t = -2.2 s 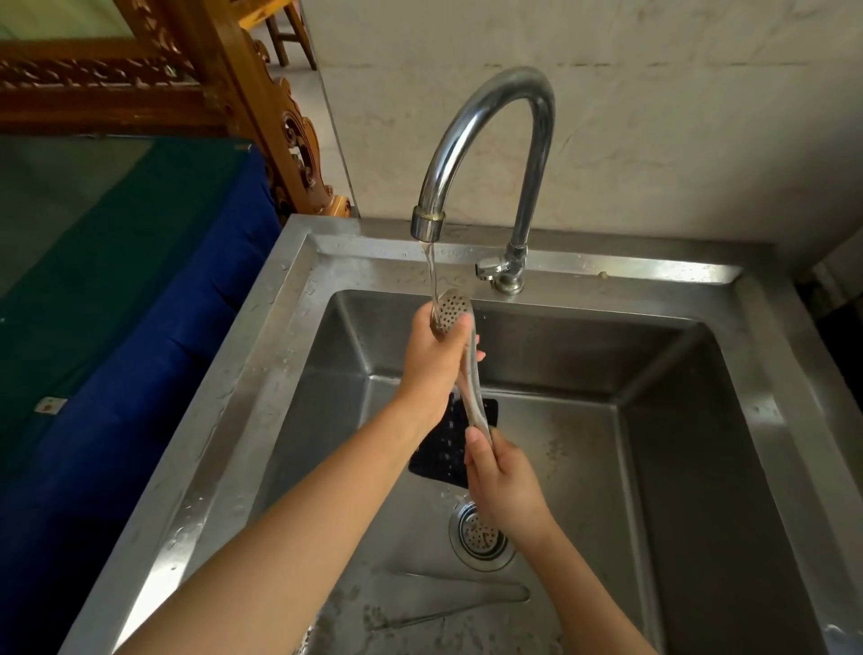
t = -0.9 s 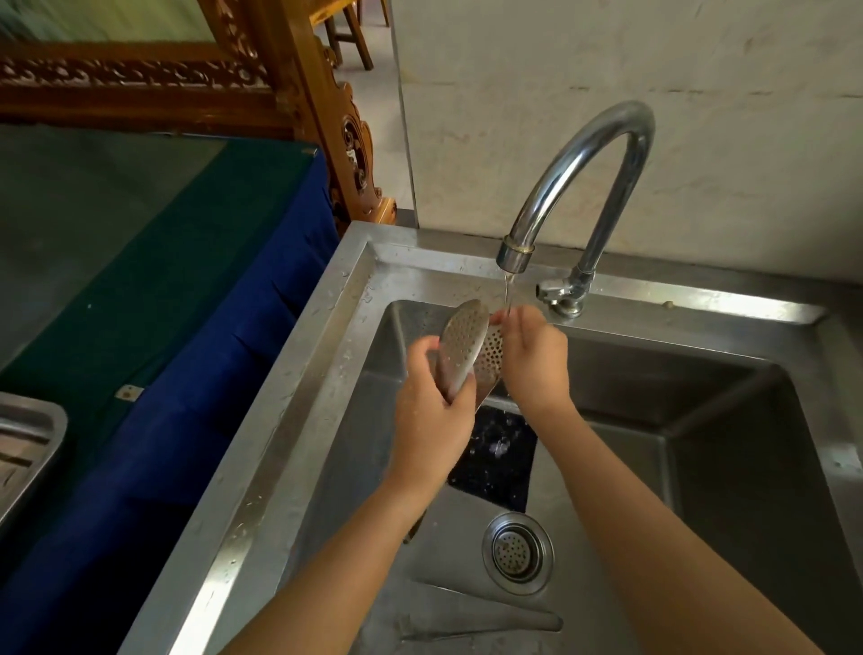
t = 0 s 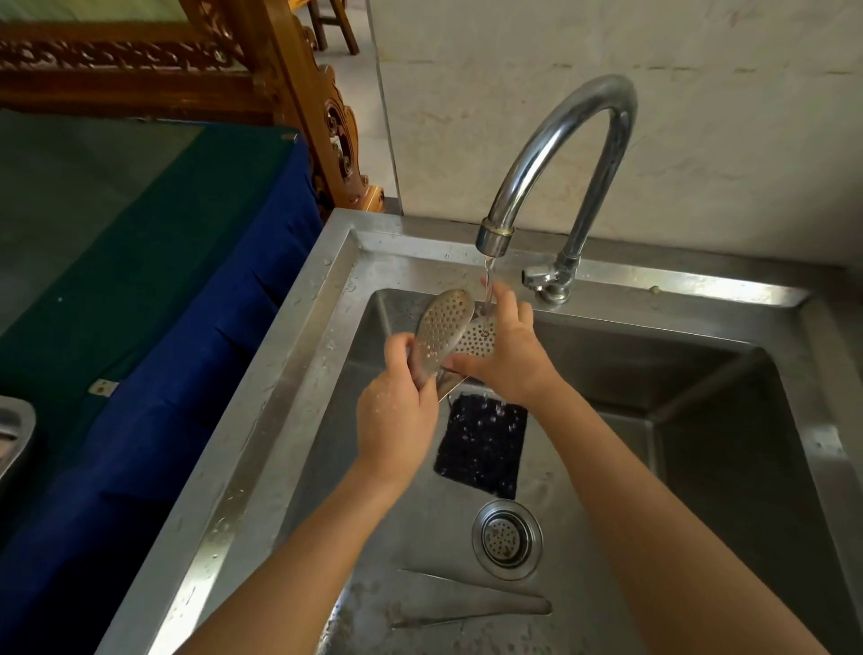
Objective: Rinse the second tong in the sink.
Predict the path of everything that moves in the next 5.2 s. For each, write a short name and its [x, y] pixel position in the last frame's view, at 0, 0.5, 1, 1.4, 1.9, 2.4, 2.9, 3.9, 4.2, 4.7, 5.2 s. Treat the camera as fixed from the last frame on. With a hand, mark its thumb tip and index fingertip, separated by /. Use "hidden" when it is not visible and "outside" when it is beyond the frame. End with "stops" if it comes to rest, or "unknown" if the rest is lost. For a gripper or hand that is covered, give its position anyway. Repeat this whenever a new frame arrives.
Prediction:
perforated steel tongs: [429, 381] [423, 376] [436, 373] [431, 371] [424, 395] [440, 409] [493, 342] [519, 324] [511, 310] [507, 338] [496, 355]
left hand: [428, 359]/[415, 339] [425, 351]/[409, 332] [434, 345]/[425, 338] [423, 343]/[417, 339] [441, 327]/[454, 379] [464, 343]/[478, 372] [509, 300]/[519, 292] [541, 271]/[550, 235] [505, 211]/[540, 252] [503, 272]/[519, 302] [506, 280]/[524, 289]
right hand: [441, 361]/[473, 285] [432, 375]/[452, 311] [448, 356]/[472, 313] [451, 341]/[461, 312] [445, 331]/[459, 324] [522, 303]/[519, 309] [495, 380]/[482, 405] [529, 362]/[503, 426] [512, 335]/[494, 398] [522, 381]/[490, 442] [498, 391]/[489, 448]

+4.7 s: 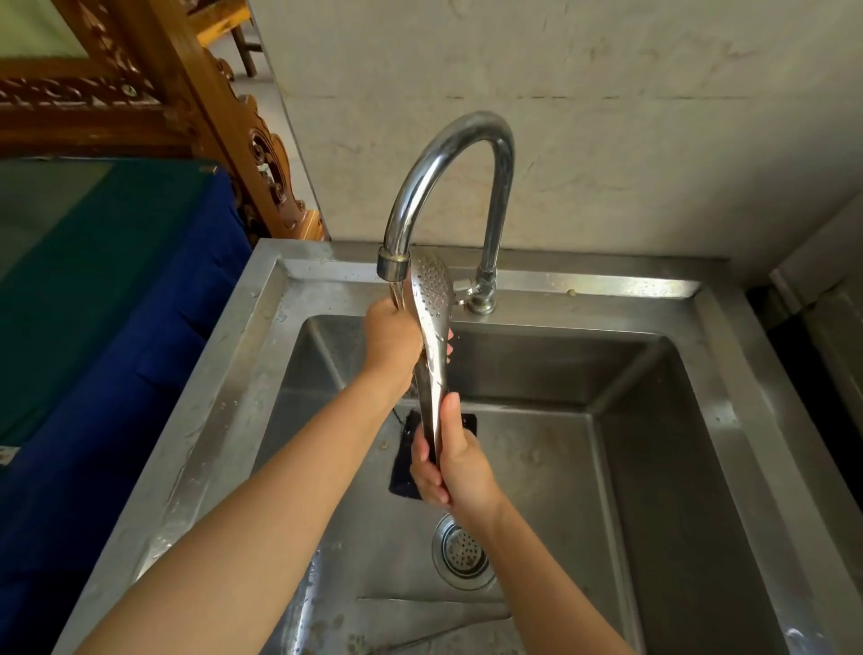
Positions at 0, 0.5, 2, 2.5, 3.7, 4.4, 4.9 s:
perforated steel tongs: [430, 354] [421, 372] [383, 440] [341, 417] [390, 430] [359, 432] [362, 430]
perforated steel tongs: [438, 619] [438, 619] [418, 610] [461, 410] [393, 443] [363, 430] [366, 429]
left hand: [422, 291]/[440, 317] [423, 299]/[443, 305] [394, 379]/[392, 420] [322, 352]/[347, 352] [432, 383]/[427, 366] [403, 365]/[414, 377] [384, 345]/[412, 366]
right hand: [445, 394]/[422, 458] [427, 406]/[424, 463] [463, 608]/[458, 583] [476, 436]/[472, 451] [377, 340]/[381, 327] [379, 334]/[389, 331] [390, 318]/[399, 337]

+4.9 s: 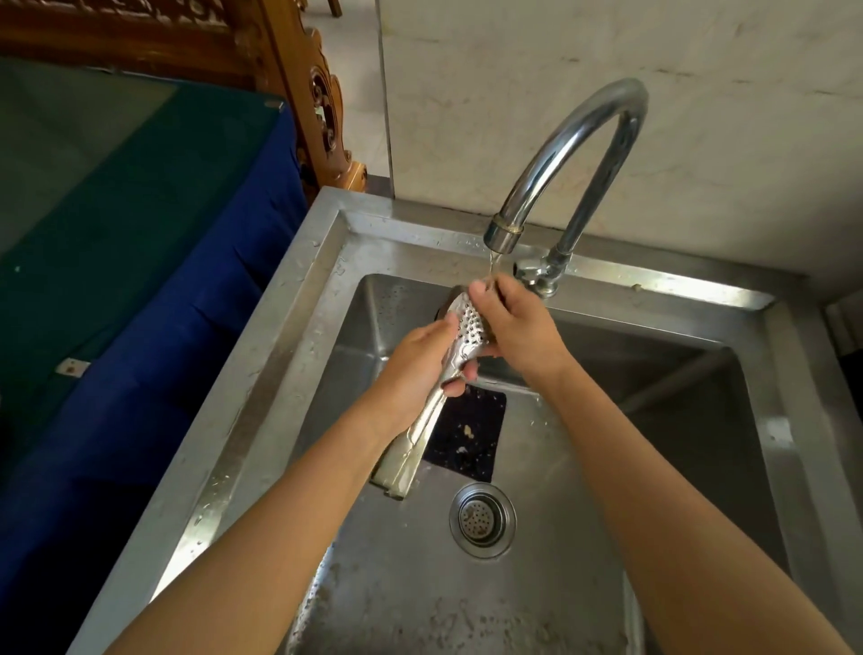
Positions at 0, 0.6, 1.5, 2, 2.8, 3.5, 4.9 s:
perforated steel tongs: [425, 396] [463, 352] [493, 364] [495, 377] [497, 378] [486, 358] [457, 383]
perforated steel tongs: [437, 396] [486, 358] [500, 371] [504, 381] [522, 381] [512, 364] [474, 402]
left hand: [457, 314]/[482, 340] [498, 289]/[505, 287] [477, 249]/[523, 278] [493, 256]/[524, 284] [498, 308]/[505, 280] [518, 282]/[538, 277] [475, 261]/[492, 346]
right hand: [468, 288]/[472, 308] [459, 398]/[465, 415] [492, 413]/[500, 391] [492, 418]/[485, 439] [505, 419]/[502, 459] [498, 391]/[484, 439] [468, 308]/[471, 323]

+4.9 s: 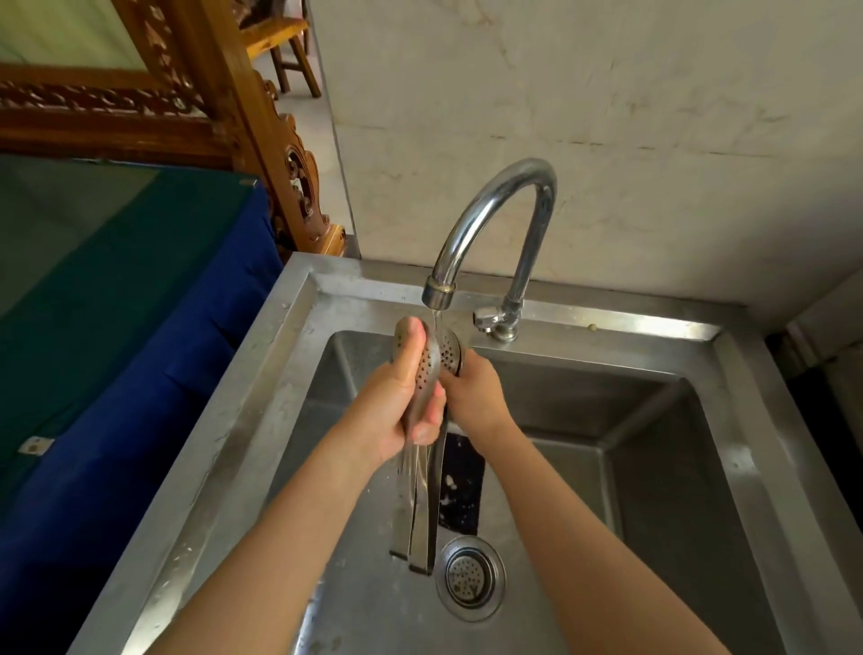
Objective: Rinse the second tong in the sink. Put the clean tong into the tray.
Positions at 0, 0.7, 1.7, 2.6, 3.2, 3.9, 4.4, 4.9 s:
perforated steel tongs: [409, 435] [391, 433] [411, 419] [360, 314] [457, 415] [430, 416] [423, 404] [297, 372]
perforated steel tongs: [431, 452] [425, 455] [421, 422] [370, 321] [468, 408] [441, 418] [437, 405] [317, 373]
left hand: [417, 319]/[442, 396] [412, 312]/[426, 346] [439, 410]/[432, 383] [382, 295]/[402, 305] [438, 339]/[461, 364] [431, 340]/[441, 377] [440, 336]/[438, 373] [301, 293]/[317, 338]
right hand: [426, 360]/[429, 374] [438, 342]/[431, 370] [470, 302]/[445, 320] [462, 318]/[439, 339] [519, 447]/[516, 429] [477, 322]/[478, 337] [476, 332]/[476, 363] [353, 434]/[370, 438]

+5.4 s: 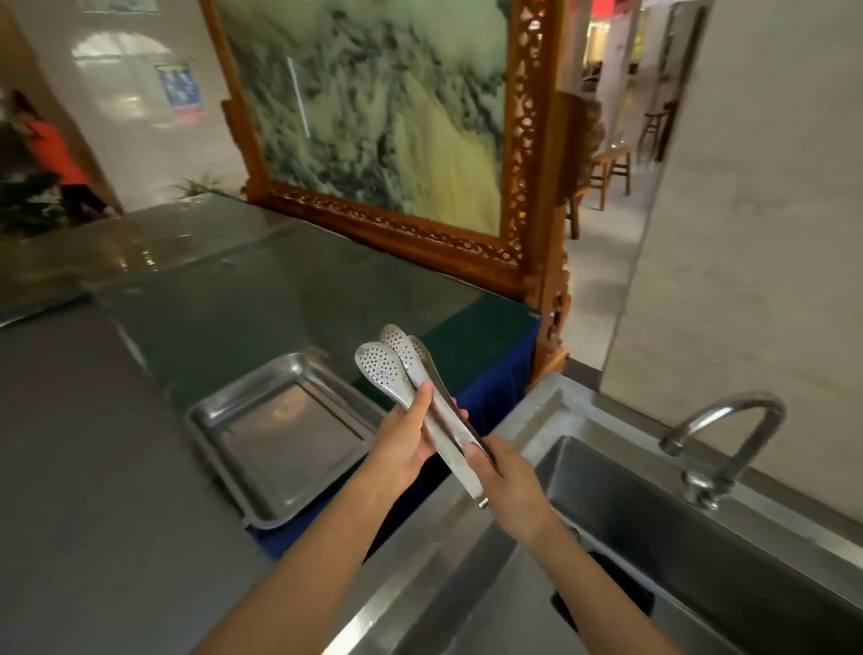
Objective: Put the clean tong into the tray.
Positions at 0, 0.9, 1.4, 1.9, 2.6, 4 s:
perforated steel tongs: [419, 419] [178, 477] [185, 460] [213, 458] [241, 409] [265, 455]
perforated steel tongs: [438, 398] [305, 417] [297, 414] [311, 415] [280, 404] [280, 404]
left hand: [432, 385]/[444, 394] [169, 426]/[186, 455] [168, 419]/[190, 440] [196, 422]/[217, 440] [233, 389]/[254, 396] [224, 465]/[207, 456]
right hand: [465, 439]/[463, 455] [318, 441]/[336, 444] [324, 425]/[344, 418] [345, 435]/[357, 417] [245, 441]/[256, 432] [279, 468]/[297, 457]

